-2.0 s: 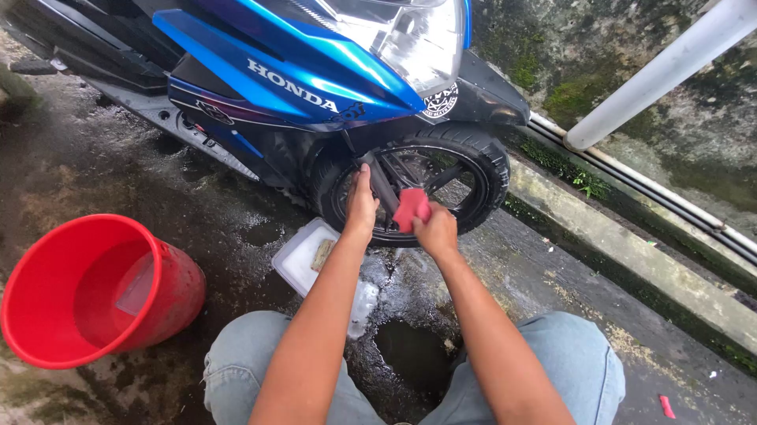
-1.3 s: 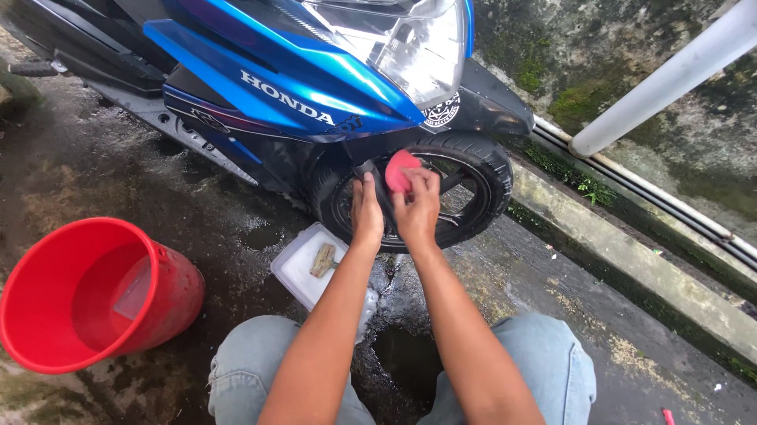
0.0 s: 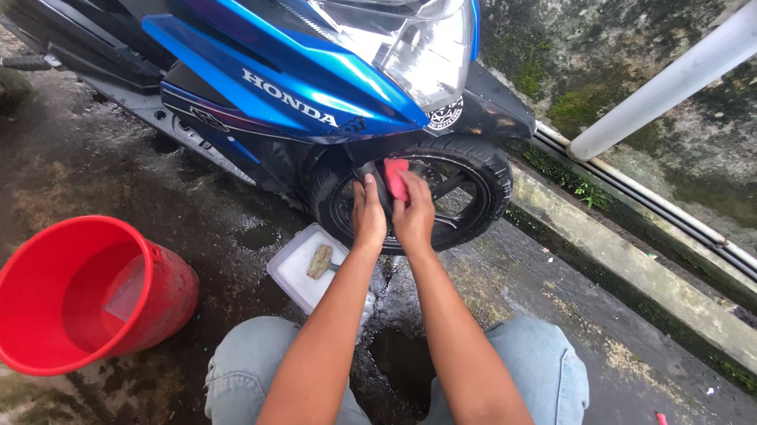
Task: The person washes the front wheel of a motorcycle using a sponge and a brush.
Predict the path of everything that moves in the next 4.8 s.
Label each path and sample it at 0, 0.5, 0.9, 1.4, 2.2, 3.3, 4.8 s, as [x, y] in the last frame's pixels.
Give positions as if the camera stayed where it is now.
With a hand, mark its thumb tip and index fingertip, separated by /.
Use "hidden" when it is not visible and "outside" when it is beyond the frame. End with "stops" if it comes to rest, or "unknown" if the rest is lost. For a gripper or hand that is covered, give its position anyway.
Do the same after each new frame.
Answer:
red sponge: [396, 177] [403, 177] [425, 177] [459, 183] [407, 177] [409, 173] [372, 184]
left hand: [368, 173]/[360, 179] [369, 174]/[359, 180] [368, 175]/[359, 181] [370, 172]/[360, 180] [369, 174]/[359, 180] [379, 194]/[371, 185] [369, 185]/[355, 182]
right hand: [399, 199]/[398, 174] [406, 191]/[412, 169] [422, 187]/[443, 168] [447, 185]/[480, 180] [411, 191]/[423, 166] [409, 188]/[423, 165] [391, 203]/[382, 175]

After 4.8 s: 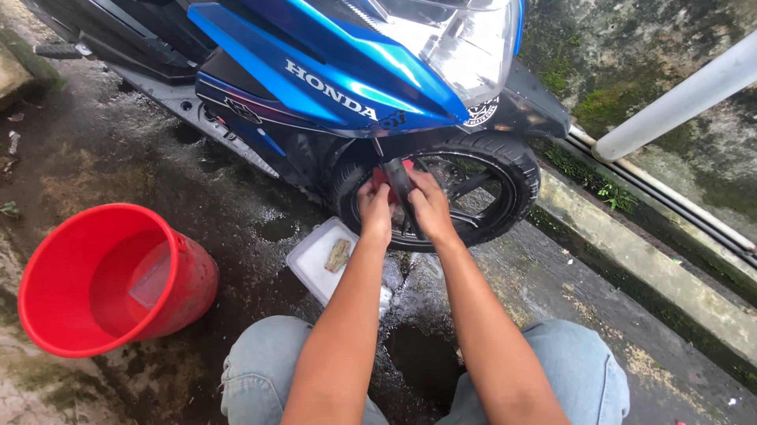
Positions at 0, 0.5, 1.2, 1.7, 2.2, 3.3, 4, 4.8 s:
red sponge: [390, 178] [373, 196] [364, 201] [362, 208] [363, 205] [313, 269] [318, 273] [320, 277]
paintbrush with blue handle: [343, 257] [343, 257] [343, 257] [343, 257] [343, 257] [338, 253] [327, 241] [331, 258]
left hand: [387, 179]/[373, 177] [356, 197]/[353, 199] [351, 199]/[350, 203] [350, 205]/[345, 215] [353, 200]/[348, 204] [312, 267]/[296, 273] [318, 269]/[303, 275] [323, 273]/[304, 282]
right hand: [410, 198]/[402, 170] [412, 196]/[409, 171] [419, 192]/[418, 172] [423, 198]/[423, 178] [429, 202]/[427, 183] [352, 270]/[356, 253] [332, 243]/[333, 232] [337, 265]/[338, 254]

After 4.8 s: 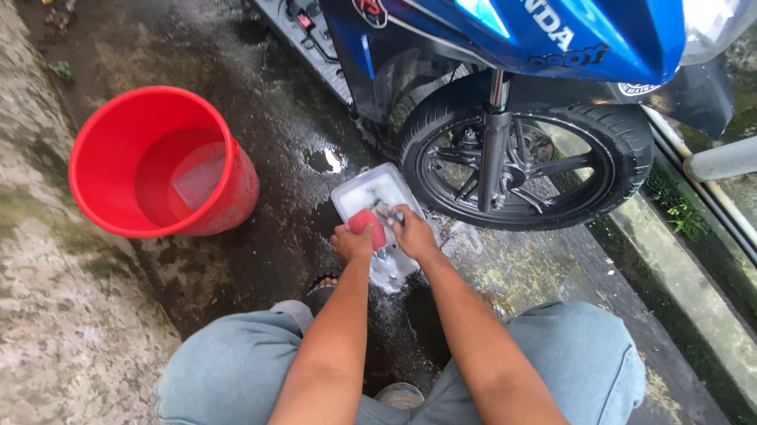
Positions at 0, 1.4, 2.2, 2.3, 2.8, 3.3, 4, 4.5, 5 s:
red sponge: [367, 229] [364, 226] [368, 224] [371, 223] [372, 221] [427, 219] stops
paintbrush with blue handle: [389, 214] [393, 211] [401, 207] [403, 203] [412, 221] [485, 224] [644, 236] [605, 180] [576, 189]
left hand: [370, 225]/[349, 229] [368, 227]/[345, 229] [365, 226]/[343, 227] [363, 228]/[342, 228] [365, 226]/[353, 227] [445, 194]/[424, 199] [537, 181]/[512, 167] [504, 137]/[498, 98] [504, 136]/[495, 110]
right hand: [391, 222]/[394, 211] [393, 218]/[391, 211] [400, 214]/[399, 205] [404, 211]/[403, 202] [410, 227]/[411, 217] [473, 221]/[477, 208] [558, 211]/[566, 189] [539, 170]/[547, 149] [515, 182]/[527, 165]

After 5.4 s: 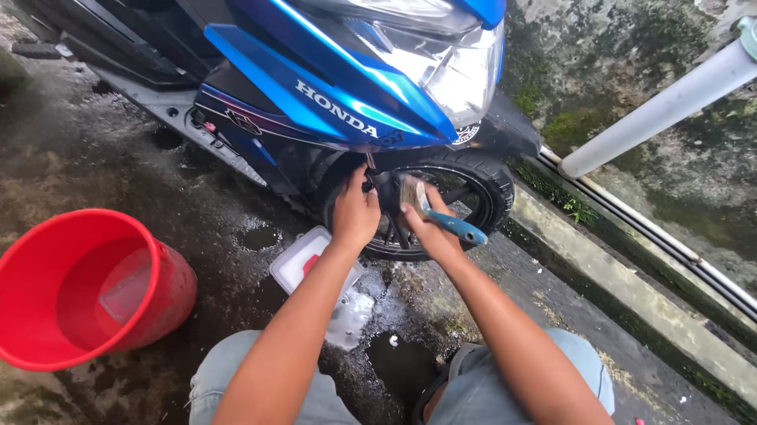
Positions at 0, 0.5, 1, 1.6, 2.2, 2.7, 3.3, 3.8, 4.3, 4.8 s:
paintbrush with blue handle: [435, 215] [434, 219] [430, 223] [424, 224] [415, 235] [417, 232] [419, 220] [426, 221] [430, 225] [439, 216]
left hand: [372, 194]/[366, 168] [375, 199]/[364, 166] [377, 206]/[359, 167] [372, 214]/[360, 164] stops
right hand: [396, 206]/[406, 183] [397, 214]/[406, 188] [399, 217]/[409, 189] [400, 225]/[408, 198] [397, 229]/[401, 199] [401, 229]/[397, 202] [396, 214]/[393, 182] [404, 218]/[405, 193] [402, 219]/[404, 196] [397, 209]/[405, 191]

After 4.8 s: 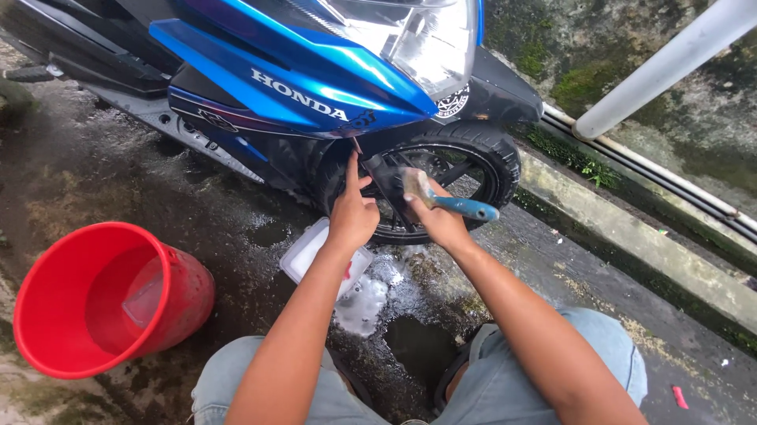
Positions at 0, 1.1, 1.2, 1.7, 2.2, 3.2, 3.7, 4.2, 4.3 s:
paintbrush with blue handle: [442, 201] [435, 197] [435, 207] [432, 207] [436, 209] [431, 211] [443, 202] [432, 206] [435, 206]
left hand: [367, 208]/[352, 155] [367, 209]/[351, 156] [367, 208]/[352, 155] [369, 208]/[351, 155] [368, 207]/[351, 155] [372, 208]/[350, 155] [381, 178]/[353, 154] [378, 160]/[351, 151] [376, 160]/[351, 151]
right hand: [397, 198]/[405, 178] [390, 198]/[403, 184] [399, 214]/[409, 197] [387, 206]/[405, 188] [398, 204]/[406, 175] [408, 207]/[405, 173] [400, 206]/[411, 188] [396, 210]/[406, 193] [390, 202]/[400, 181]

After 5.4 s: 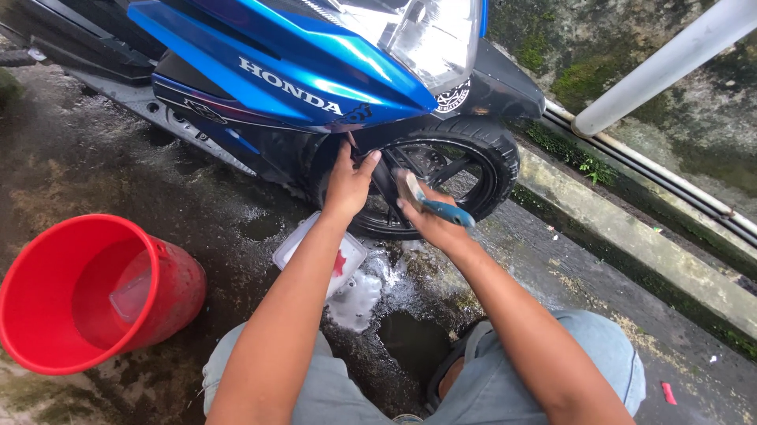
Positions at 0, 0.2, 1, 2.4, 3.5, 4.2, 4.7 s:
paintbrush with blue handle: [429, 204] [427, 205] [428, 211] [431, 205] [431, 239] [437, 221] [435, 221]
right hand: [394, 204]/[401, 184] [389, 193]/[396, 163] [412, 217]/[412, 191] [404, 198]/[403, 170] [416, 232]/[411, 201] [411, 219]/[409, 193] [413, 221]/[411, 197]

